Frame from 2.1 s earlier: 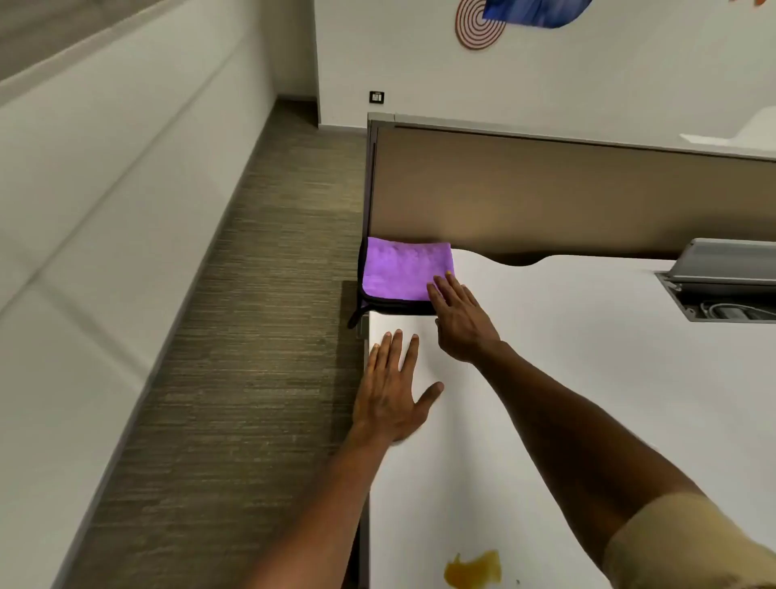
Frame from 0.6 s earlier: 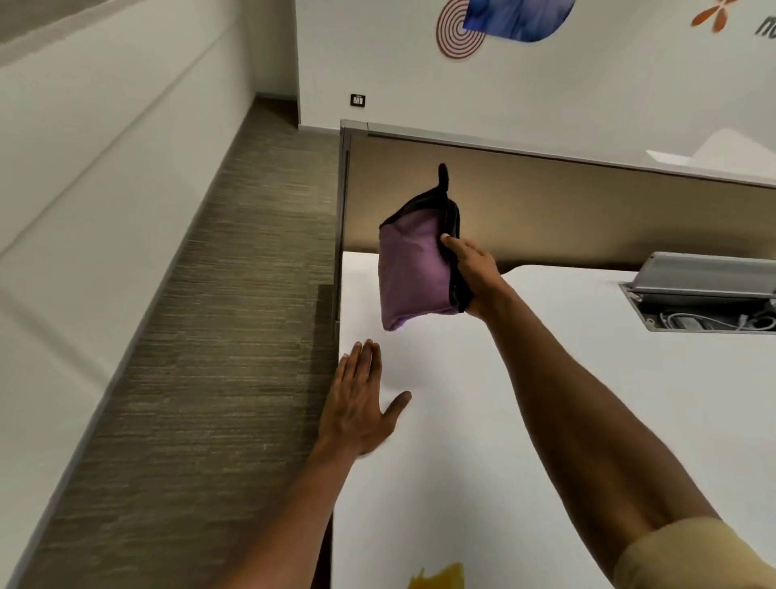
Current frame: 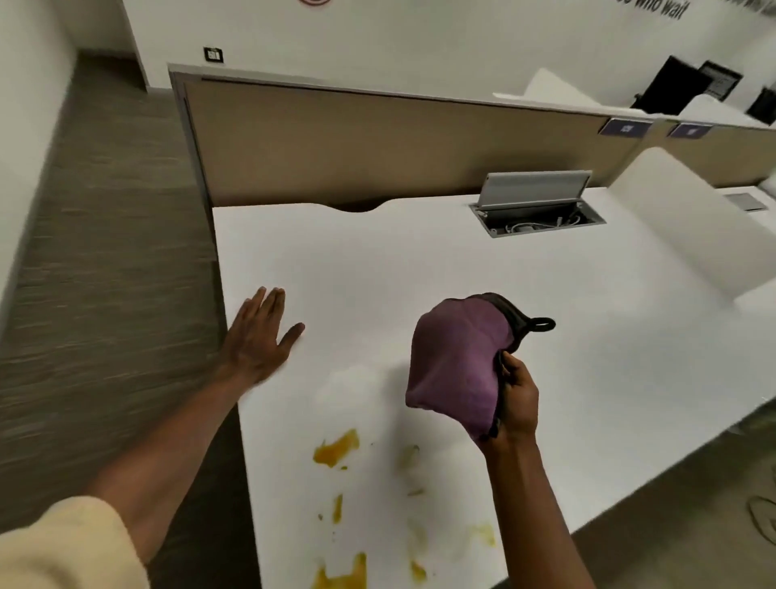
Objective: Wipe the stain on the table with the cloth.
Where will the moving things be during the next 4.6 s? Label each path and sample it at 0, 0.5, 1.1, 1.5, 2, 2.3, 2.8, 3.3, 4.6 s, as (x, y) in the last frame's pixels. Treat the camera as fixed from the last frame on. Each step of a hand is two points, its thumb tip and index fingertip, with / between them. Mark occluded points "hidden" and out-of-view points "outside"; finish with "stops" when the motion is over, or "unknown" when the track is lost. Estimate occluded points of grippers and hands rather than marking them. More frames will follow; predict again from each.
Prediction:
purple cloth with black trim: (463, 362) (612, 487) (535, 501) (521, 493) (519, 499) (504, 513) (495, 491) (511, 498) (465, 471)
left hand: (301, 325)/(279, 294) (393, 388)/(392, 345) (372, 388)/(376, 354) (355, 386)/(368, 356) (355, 388)/(366, 357) (356, 392)/(367, 359) (356, 388)/(367, 359) (354, 388)/(365, 360) (336, 402)/(349, 368)
right hand: (500, 359)/(486, 347) (669, 458)/(630, 444) (490, 482)/(508, 452) (490, 495)/(490, 448) (488, 509)/(483, 462) (460, 521)/(467, 471) (457, 482)/(475, 442) (476, 481)/(508, 450) (429, 472)/(434, 424)

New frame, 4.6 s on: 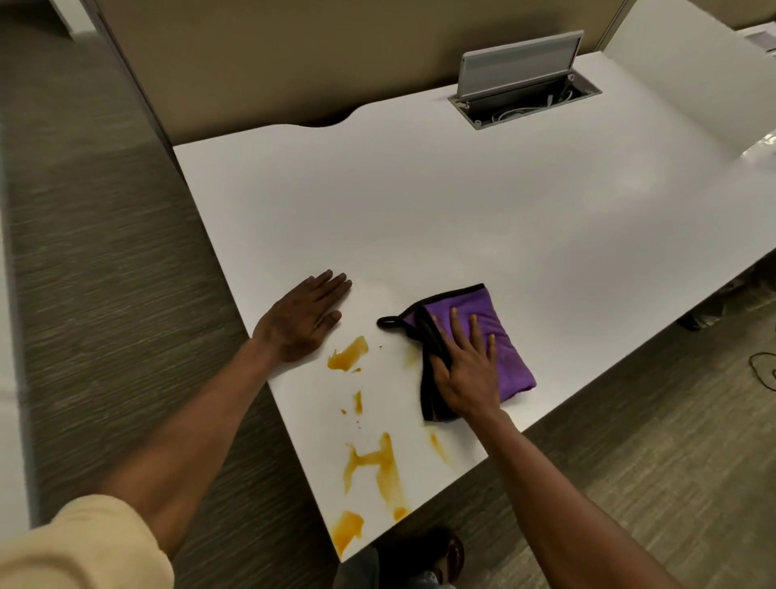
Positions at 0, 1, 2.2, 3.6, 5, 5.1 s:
purple cloth with black trim: (467, 352) (465, 337) (406, 341) (424, 342) (397, 325) (421, 312)
left hand: (337, 313)/(344, 282) (322, 322)/(327, 288) (308, 312)/(314, 278) (300, 312)/(299, 280) (283, 327)/(267, 298) (282, 326)/(264, 298)
right hand: (435, 359)/(435, 319) (436, 350)/(431, 311) (384, 353)/(374, 320) (418, 359)/(400, 328) (410, 345)/(373, 343) (432, 333)/(396, 332)

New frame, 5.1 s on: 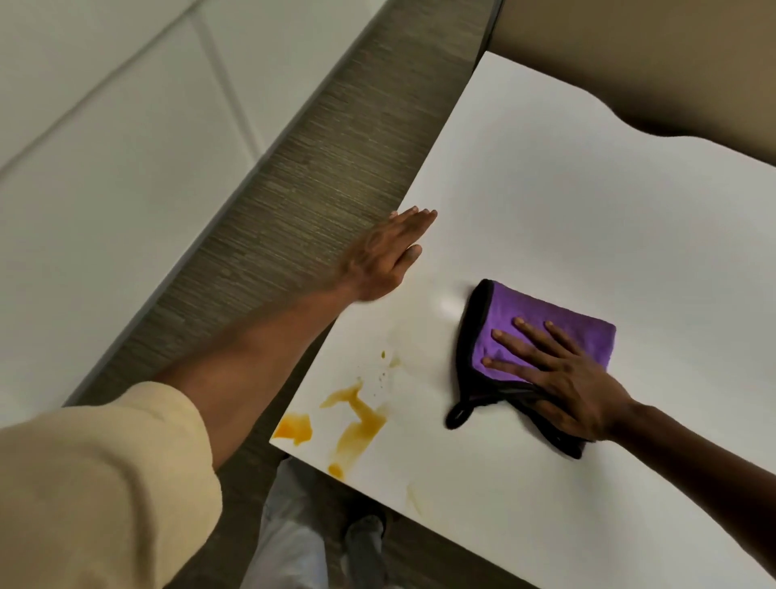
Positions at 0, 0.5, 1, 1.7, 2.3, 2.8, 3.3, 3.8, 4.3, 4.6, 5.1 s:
purple cloth with black trim: (533, 359) (446, 326) (481, 331) (480, 333) (461, 363) (488, 374) (497, 466) (467, 493) (543, 378) (481, 492) (528, 359)
left hand: (413, 247)/(424, 214) (413, 246)/(424, 215) (418, 254)/(430, 220) (427, 265)/(442, 225) (424, 263)/(440, 229) (424, 261)/(438, 227) (431, 279)/(455, 251) (443, 300)/(475, 263) (442, 291)/(470, 254) stops
right hand: (522, 388)/(492, 351) (439, 357)/(410, 320) (463, 355)/(437, 319) (451, 349)/(435, 308) (402, 367)/(419, 320) (442, 366)/(465, 322) (464, 470)/(478, 409) (421, 499)/(453, 439) (495, 370)/(531, 336) (429, 479)/(470, 431) (486, 337)/(519, 307)

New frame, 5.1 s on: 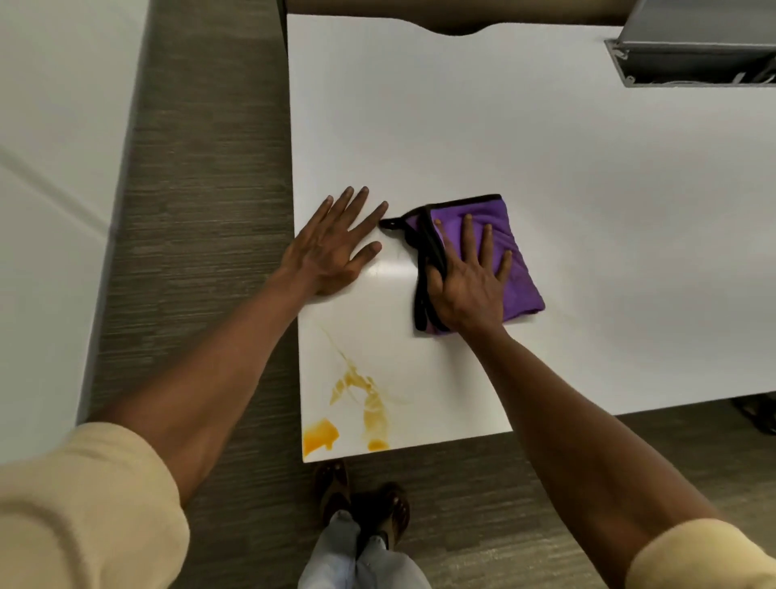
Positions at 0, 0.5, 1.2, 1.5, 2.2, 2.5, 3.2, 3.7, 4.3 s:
purple cloth with black trim: (473, 262) (475, 390) (552, 288) (542, 392) (438, 339) (447, 314) (398, 327) (420, 362) (411, 404)
left hand: (375, 244)/(381, 204) (376, 246)/(383, 203) (372, 243)/(381, 203) (370, 239)/(380, 200) (358, 228)/(366, 193) (346, 217)/(355, 185) (344, 213)/(355, 187) (365, 237)/(377, 210) (366, 242)/(373, 208)
right hand: (432, 264)/(443, 225) (425, 403)/(440, 344) (506, 285)/(524, 248) (499, 408)/(508, 349) (411, 359)/(395, 313) (407, 316)/(405, 268) (359, 340)/(343, 297) (396, 365)/(379, 328) (377, 407)/(370, 359)

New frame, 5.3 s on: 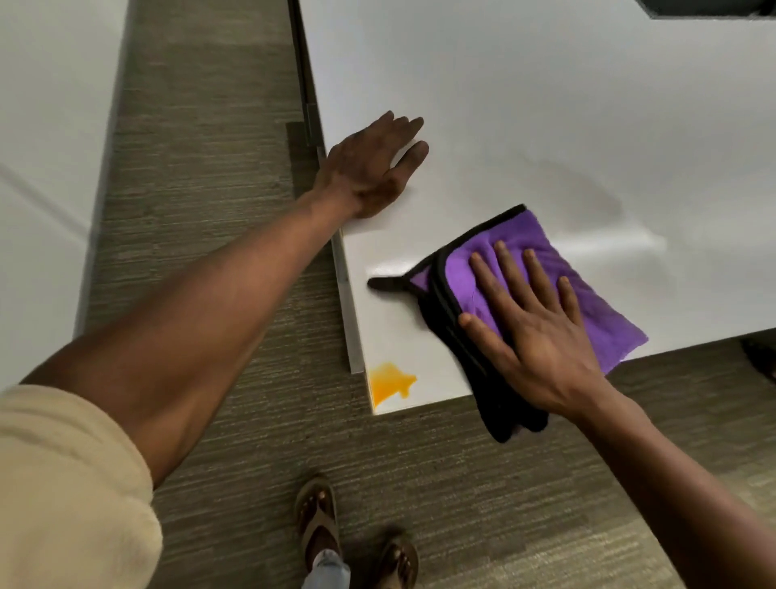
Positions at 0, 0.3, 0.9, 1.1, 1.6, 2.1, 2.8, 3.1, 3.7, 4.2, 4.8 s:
purple cloth with black trim: (524, 316) (501, 323) (500, 312) (504, 287) (526, 287) (478, 304) (529, 265) (451, 350) (461, 359) (446, 350) (451, 343)
left hand: (420, 148)/(415, 123) (419, 150)/(416, 124) (422, 158)/(420, 125) (428, 158)/(426, 125) (424, 158)/(429, 119) (421, 151)/(424, 108) (421, 145)/(423, 103) (420, 147)/(420, 106) stops
right hand: (470, 314)/(481, 250) (446, 340)/(453, 271) (450, 331)/(449, 261) (440, 285)/(458, 221) (476, 286)/(468, 234) (435, 308)/(409, 261) (475, 254)/(471, 209) (416, 389)/(380, 344) (440, 394)/(399, 362) (407, 383)/(374, 340) (418, 365)/(383, 326)

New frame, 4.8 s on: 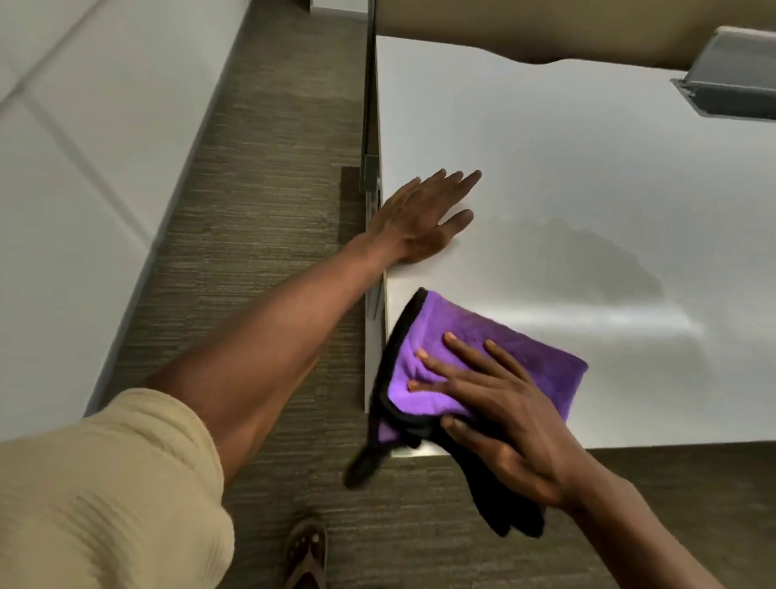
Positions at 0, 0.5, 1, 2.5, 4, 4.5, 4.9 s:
purple cloth with black trim: (479, 395) (457, 368) (489, 383) (593, 418) (538, 449) (515, 443) (482, 446)
left hand: (465, 213)/(471, 175) (460, 205)/(462, 178) (462, 211)/(462, 184) (485, 287)/(500, 242) (479, 275)/(501, 235) (484, 277)/(502, 233) (486, 280)/(503, 234)
right hand: (444, 411)/(415, 367) (414, 385)/(392, 342) (427, 384)/(415, 330) (530, 392)/(540, 346) (517, 433)/(538, 394) (474, 459)/(497, 408) (439, 454)/(461, 412)

